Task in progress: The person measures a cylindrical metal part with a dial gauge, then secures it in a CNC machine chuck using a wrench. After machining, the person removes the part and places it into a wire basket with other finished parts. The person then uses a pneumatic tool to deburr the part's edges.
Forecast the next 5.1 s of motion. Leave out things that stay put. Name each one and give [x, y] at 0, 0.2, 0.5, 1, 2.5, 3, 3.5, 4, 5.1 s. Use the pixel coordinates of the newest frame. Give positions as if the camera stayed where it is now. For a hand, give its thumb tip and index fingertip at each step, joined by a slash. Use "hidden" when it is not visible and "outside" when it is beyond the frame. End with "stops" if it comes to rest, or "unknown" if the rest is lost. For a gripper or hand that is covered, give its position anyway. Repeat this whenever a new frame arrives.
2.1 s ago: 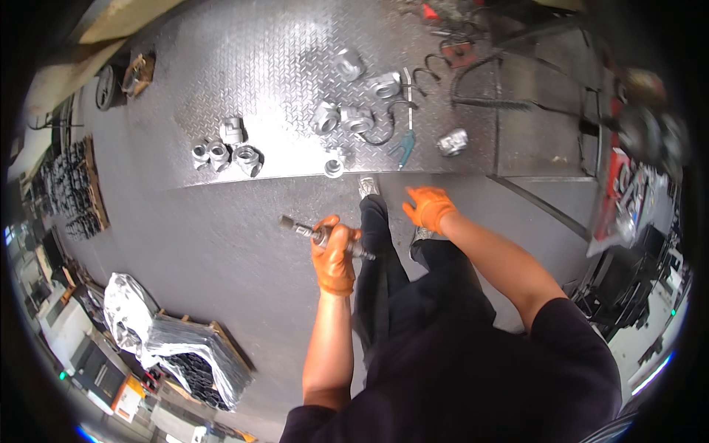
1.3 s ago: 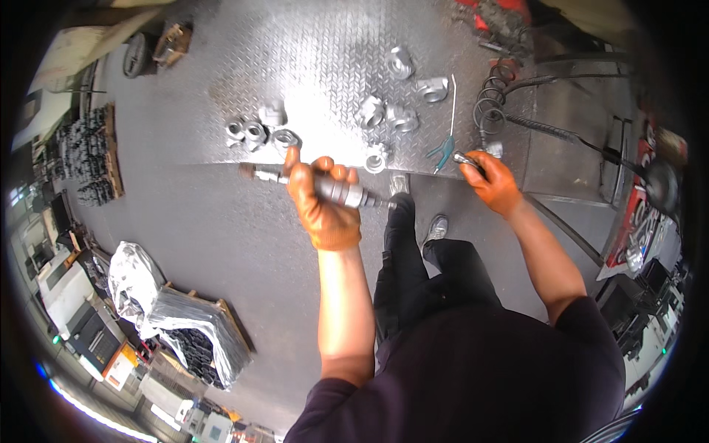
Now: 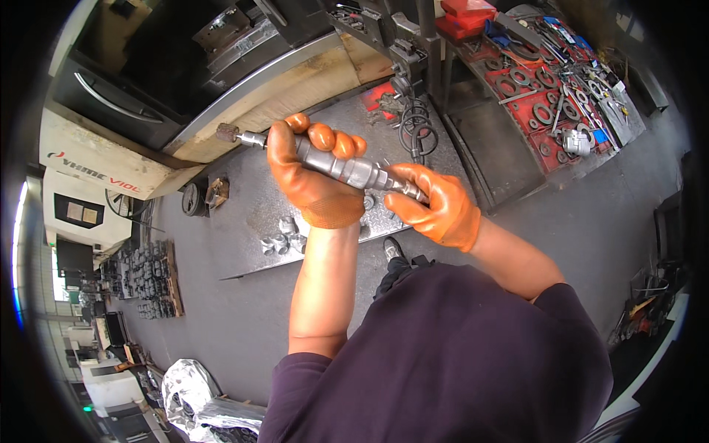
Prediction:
silver pneumatic die grinder: [319, 161] [313, 160] [310, 151] [339, 155] [361, 152] [370, 149] [371, 151] [365, 151] [368, 143]
left hand: [267, 129]/[300, 124] [265, 128]/[297, 125] [270, 123]/[297, 114] [309, 124]/[328, 123] [350, 120]/[370, 123] [381, 122]/[388, 130] [376, 120]/[384, 130] [367, 118]/[374, 122] [375, 117]/[381, 125]
right hand: [393, 205]/[392, 186] [389, 202]/[383, 190] [388, 197]/[386, 186] [386, 195]/[384, 159] [380, 189]/[382, 194] [381, 189]/[381, 187] [381, 189]/[384, 172] [371, 184]/[378, 161] [376, 188]/[367, 150]

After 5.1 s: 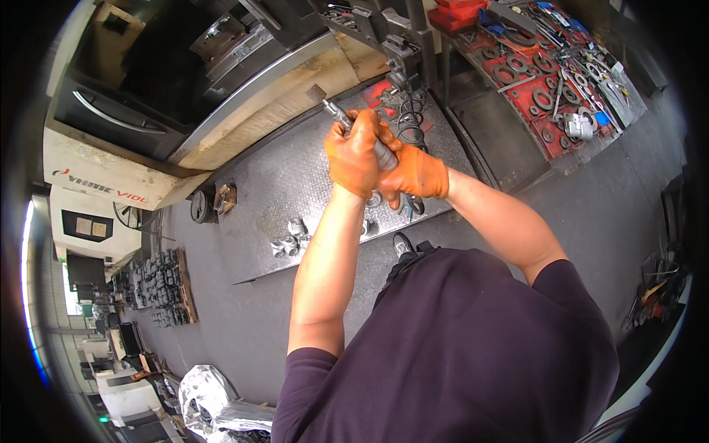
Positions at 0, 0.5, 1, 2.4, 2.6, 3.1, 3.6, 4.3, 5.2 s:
silver pneumatic die grinder: [366, 140] [366, 139] [351, 149] [315, 151] [312, 150] [279, 166] [294, 162] [313, 162] [318, 158]
black coiled air hose with metal coupler: [411, 124] [407, 119] [417, 125] [407, 120] [409, 117] [409, 119] [423, 121] [428, 121] [424, 104]
left hand: [370, 113]/[376, 121] [370, 108]/[375, 116] [343, 118]/[353, 128] [285, 127]/[296, 129] [282, 126]/[292, 129] [233, 147]/[249, 149] [240, 141]/[263, 145] [257, 135]/[284, 139] [268, 132]/[293, 131]
right hand: [376, 183]/[365, 146] [371, 173]/[372, 151] [378, 182]/[377, 193] [386, 172]/[378, 166] [382, 169]/[375, 159] [419, 177]/[399, 143] [433, 182]/[432, 165] [423, 187]/[421, 165] [410, 183]/[410, 177]

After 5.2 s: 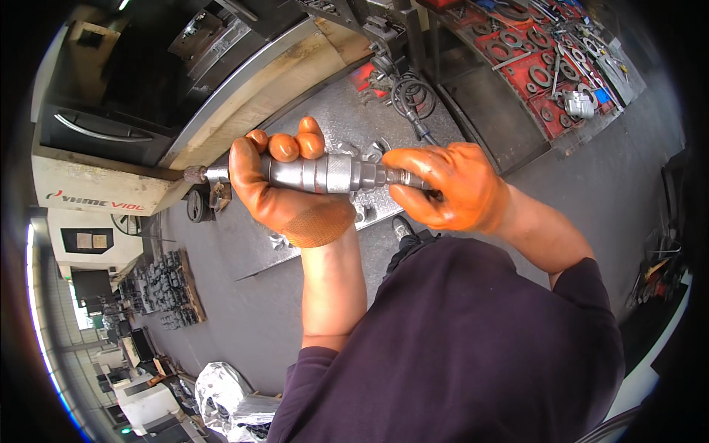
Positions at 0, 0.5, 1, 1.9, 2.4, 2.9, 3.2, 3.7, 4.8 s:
silver pneumatic die grinder: [294, 174] [299, 175] [315, 165] [311, 157] [353, 138] [357, 128] [355, 125] [338, 141] [342, 144]
black coiled air hose with metal coupler: [412, 97] [405, 98] [418, 100] [409, 110] [407, 94] [397, 85] [402, 94] [420, 104] [419, 109]
left hand: [235, 152]/[263, 147] [232, 145]/[267, 139] [272, 140]/[302, 144] [257, 130]/[289, 133] [368, 118]/[383, 113] [391, 115]/[394, 113] [373, 102]/[379, 103] [356, 121]/[370, 116] [365, 133]/[369, 126]
right hand: [401, 187]/[400, 183] [384, 195]/[382, 165] [386, 186]/[363, 141] [399, 183]/[395, 194] [380, 182]/[374, 175] [367, 164]/[359, 124] [370, 142]/[377, 117] [362, 176]/[361, 162] [366, 185]/[369, 182]

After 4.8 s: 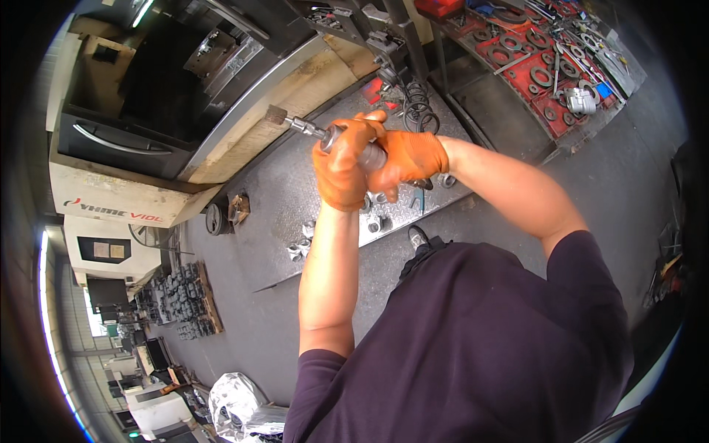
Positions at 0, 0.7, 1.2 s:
silver pneumatic die grinder: [350, 147] [391, 165] [385, 151]
black coiled air hose with metal coupler: [419, 113] [401, 109] [400, 107]
left hand: [369, 137]/[373, 130] [413, 150]/[411, 148] [410, 135]/[405, 130]
right hand: [373, 185]/[376, 183] [382, 178]/[375, 149] [380, 168]/[380, 144]

